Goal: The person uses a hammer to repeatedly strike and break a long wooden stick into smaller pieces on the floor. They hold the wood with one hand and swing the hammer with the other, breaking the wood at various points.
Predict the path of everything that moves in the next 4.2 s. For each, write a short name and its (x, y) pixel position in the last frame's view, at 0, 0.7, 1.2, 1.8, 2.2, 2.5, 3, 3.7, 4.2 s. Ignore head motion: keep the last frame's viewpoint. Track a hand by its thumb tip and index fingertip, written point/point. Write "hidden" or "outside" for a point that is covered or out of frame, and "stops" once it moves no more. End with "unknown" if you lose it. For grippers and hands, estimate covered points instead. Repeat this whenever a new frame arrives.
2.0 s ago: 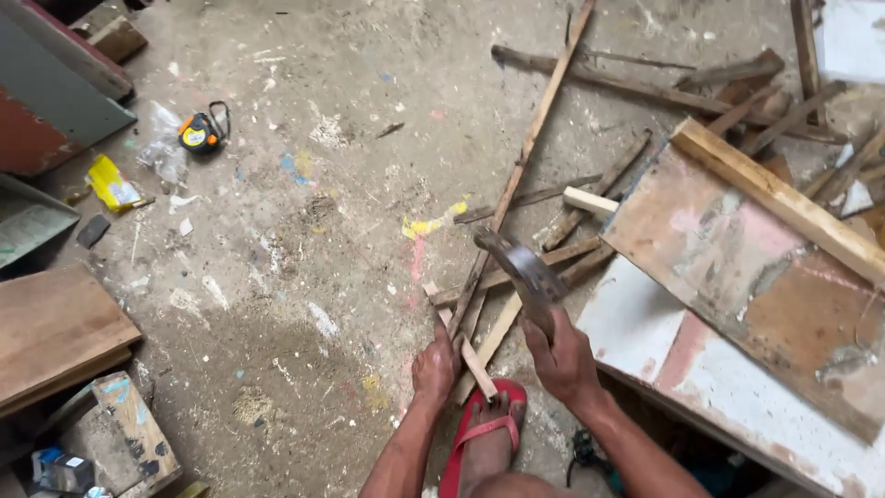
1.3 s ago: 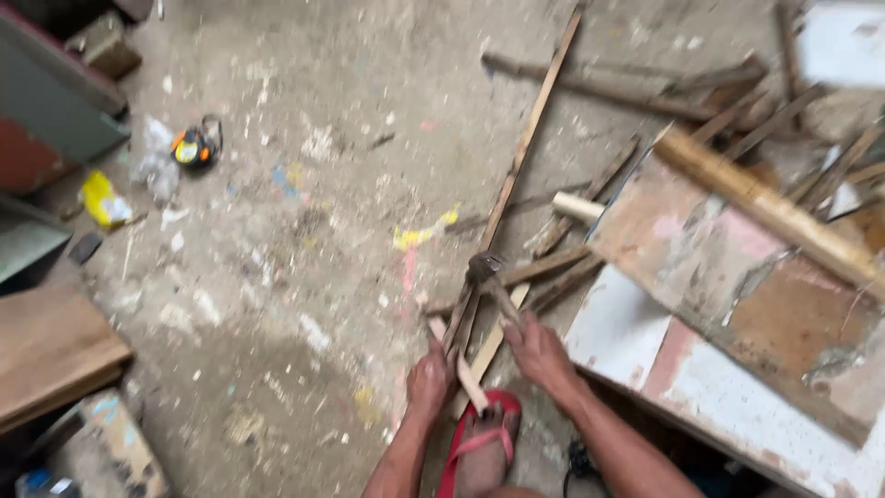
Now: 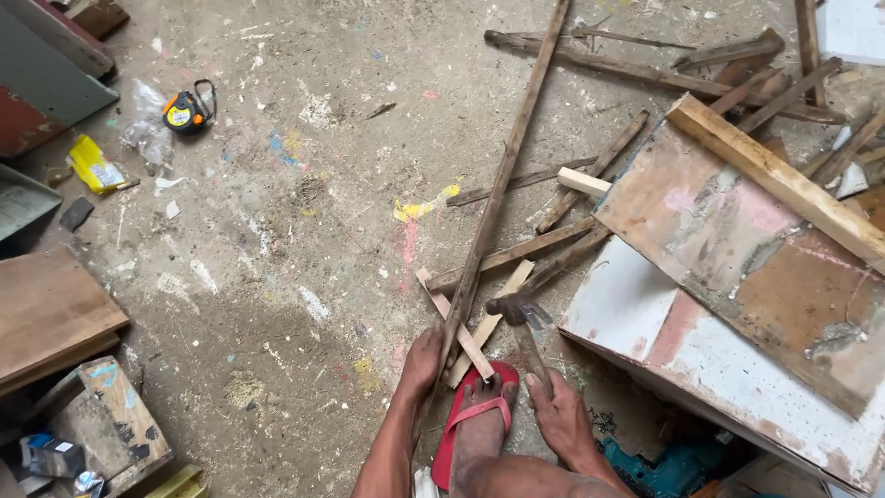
claw hammer with wooden handle: (526, 343) (517, 291) (506, 297) (521, 300) (525, 303) (525, 284) (539, 329) (514, 294) (510, 281)
long weathered wooden stick: (495, 201) (497, 186) (492, 186) (484, 174) (496, 174) (493, 177) (486, 192) (509, 183) (507, 179)
left hand: (439, 324)/(452, 352) (451, 318)/(444, 338) (452, 321)/(444, 343) (440, 346)/(444, 360) (450, 341)/(452, 359) (447, 348)/(446, 357) (440, 371)/(431, 368) (456, 328)/(441, 338) (458, 331)/(443, 336)
right hand: (532, 381)/(530, 390) (512, 327)/(511, 319) (497, 326)/(513, 331) (523, 340)/(524, 342) (517, 337)/(523, 338) (524, 320)/(522, 314) (538, 369)/(534, 375) (519, 335)/(519, 334) (510, 321)/(525, 334)

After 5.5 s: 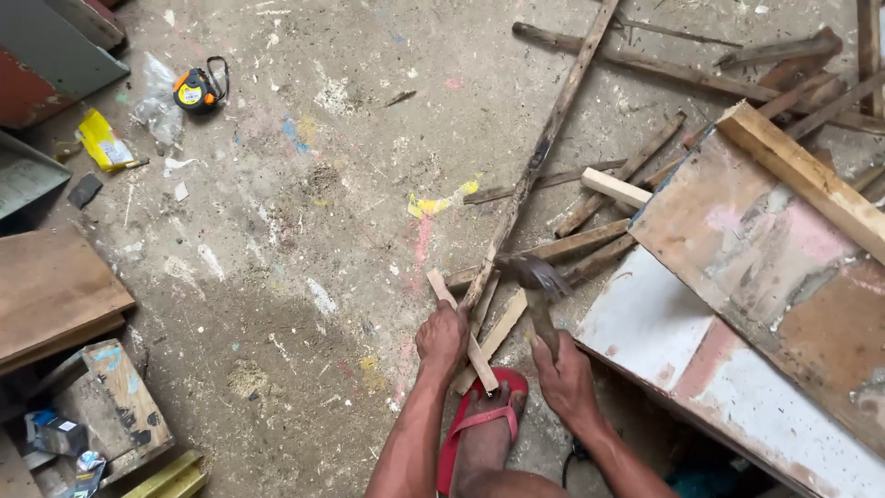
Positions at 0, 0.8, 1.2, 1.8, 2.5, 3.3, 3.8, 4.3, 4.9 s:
claw hammer with wooden handle: (539, 307) (564, 376) (553, 390) (557, 379) (564, 338) (551, 303) (516, 252) (560, 289) (571, 400)
long weathered wooden stick: (534, 166) (541, 161) (550, 147) (537, 151) (563, 128) (551, 121) (551, 120) (548, 120) (542, 119)
left hand: (465, 306)/(450, 320) (471, 331)/(458, 304) (484, 292)/(472, 281) (477, 302)/(477, 297) (517, 258)/(497, 251) (493, 240)/(477, 226) (491, 241)/(476, 235) (484, 245)/(473, 235) (461, 247)/(471, 263)
right hand: (537, 347)/(541, 353) (564, 414)/(563, 421) (555, 429)/(563, 440) (560, 417)/(565, 429) (562, 383)/(566, 385) (549, 346)/(548, 347) (519, 281)/(533, 284) (549, 337)/(552, 335) (576, 449)/(577, 441)

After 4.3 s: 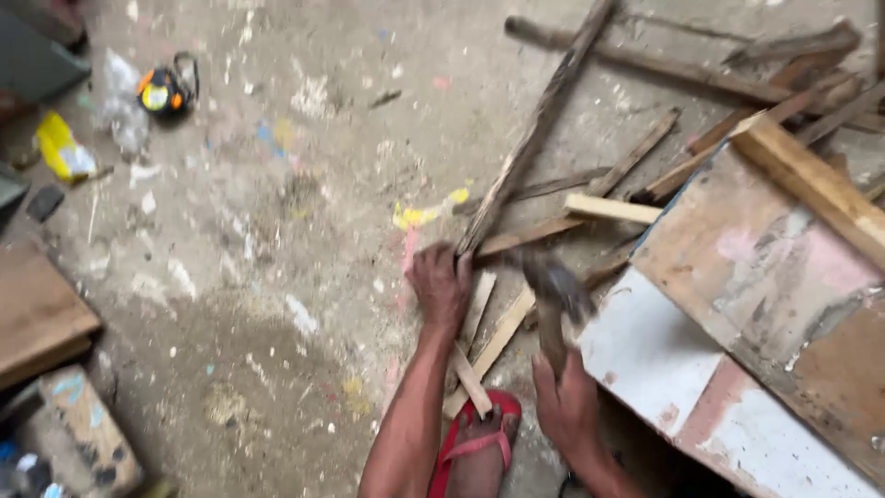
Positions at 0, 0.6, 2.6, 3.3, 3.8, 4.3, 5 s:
claw hammer with wooden handle: (550, 315) (566, 422) hidden (572, 421) (567, 420) (551, 328) (540, 266)
long weathered wooden stick: (534, 133) (527, 131) (545, 110) (523, 213) (507, 226) (495, 204) (511, 195)
left hand: (468, 267)/(457, 256) (444, 269)/(456, 286) (476, 232)/(468, 221) (396, 434)/(386, 425) (451, 347)/(425, 335) (427, 323)/(418, 334) (439, 313)/(426, 339)
right hand: (540, 370)/(543, 365) (572, 476)/(573, 466) unknown

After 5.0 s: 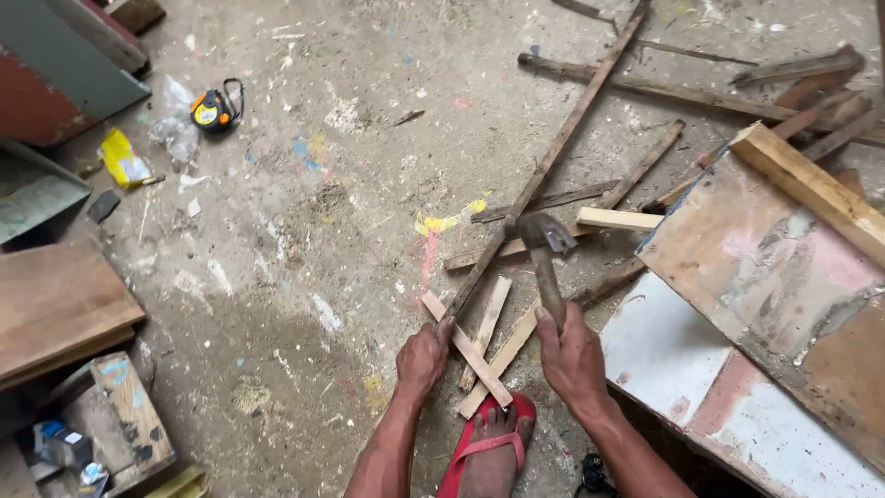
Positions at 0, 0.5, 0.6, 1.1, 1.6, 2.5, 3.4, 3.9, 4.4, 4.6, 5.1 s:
claw hammer with wooden handle: (545, 274) (565, 263) (557, 250) (559, 320) (573, 394) (516, 376) (544, 346) (565, 347) (554, 367) (554, 371) (508, 375)
long weathered wooden stick: (519, 210) (507, 225) (509, 213) (510, 217) (507, 226) (496, 267) (484, 283) (478, 312) (470, 325) (467, 331) (463, 353)
left hand: (448, 321)/(435, 347) (434, 339)/(442, 355) (435, 336)/(441, 352) (432, 333)/(440, 341) (435, 353)/(431, 368) (436, 404)/(425, 410) (410, 433)/(398, 436) (385, 470)/(368, 466) (438, 371)/(437, 379) (426, 389)/(423, 407) (424, 406)/(418, 419)
right hand: (540, 315)/(542, 317) (552, 304)/(567, 290) (542, 300)/(561, 285) (554, 370)/(559, 367) (575, 446)/(579, 442) (526, 436)/(535, 402) (549, 408)/(555, 383) (567, 413)/(570, 388) (563, 432)/(565, 415) (562, 435)/(569, 412) (519, 426)/(526, 398)

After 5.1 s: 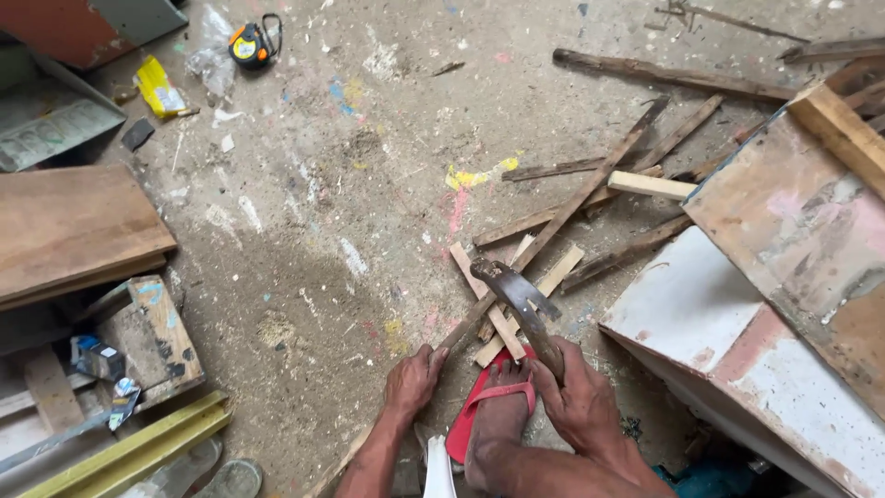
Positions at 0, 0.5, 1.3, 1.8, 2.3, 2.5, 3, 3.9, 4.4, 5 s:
claw hammer with wooden handle: (530, 321) (541, 313) (527, 323) (556, 315) (549, 316) (571, 323) (568, 329) (543, 318) (543, 326) (519, 351)
long weathered wooden stick: (481, 307) (474, 305) (471, 324) (467, 320) (464, 323) (462, 317) (468, 311) (467, 308) (471, 335) (471, 339)
left hand: (440, 351)/(432, 364) (434, 351)/(425, 359) (440, 355)/(435, 371) (434, 361)/(428, 377) (440, 361)/(424, 361) (444, 358)/(432, 336) (442, 340)/(443, 363) (429, 362)/(412, 378) (425, 379)/(400, 405) (444, 365)/(415, 410)
right hand: (536, 367)/(544, 344) (545, 362)/(551, 347) (540, 373)/(554, 370) (556, 361)/(564, 347) (550, 360)/(562, 361) (566, 368)/(570, 370) (568, 381)/(573, 381) (532, 357)/(530, 348) (538, 349)/(543, 353) (544, 370)/(544, 347)

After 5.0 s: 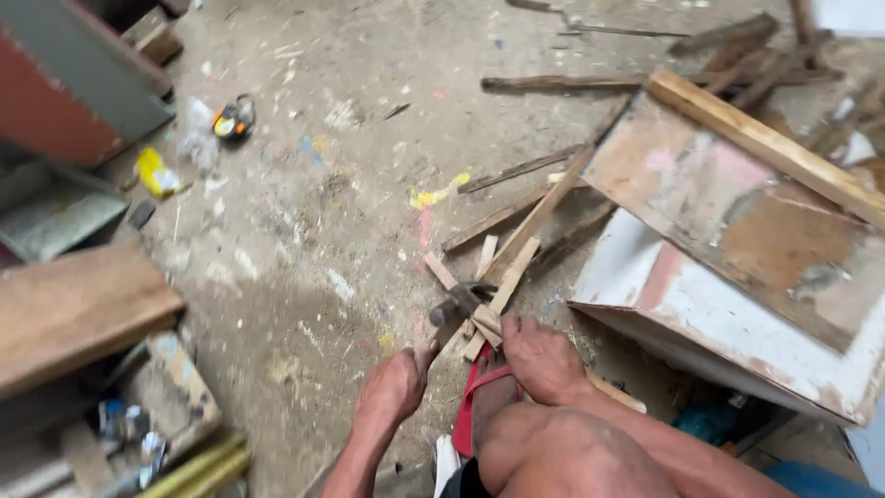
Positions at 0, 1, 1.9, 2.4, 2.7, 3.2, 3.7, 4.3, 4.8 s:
claw hammer with wooden handle: (498, 325) (547, 301) (498, 322) (490, 296) (496, 326) (534, 322) (539, 303) (498, 332) (492, 304)
long weathered wooden stick: (454, 321) (465, 312) (456, 315) (457, 314) (457, 342) (459, 324) (457, 332) (460, 340) (453, 328)
left hand: (433, 347)/(414, 392) (423, 346)/(415, 378) (425, 346)/(426, 358) (427, 343)/(422, 372) (429, 353)/(430, 378) (447, 361)/(434, 363) (431, 362)/(429, 371) (435, 363)/(426, 363) (445, 354)/(430, 363)
right hand: (522, 337)/(519, 317) (535, 326)/(536, 314) (504, 344)/(505, 329) (498, 328)/(505, 335) (508, 346)/(507, 342) (537, 339)/(528, 355) (539, 304)/(525, 328) (513, 325)/(513, 350) (505, 328)/(513, 337)

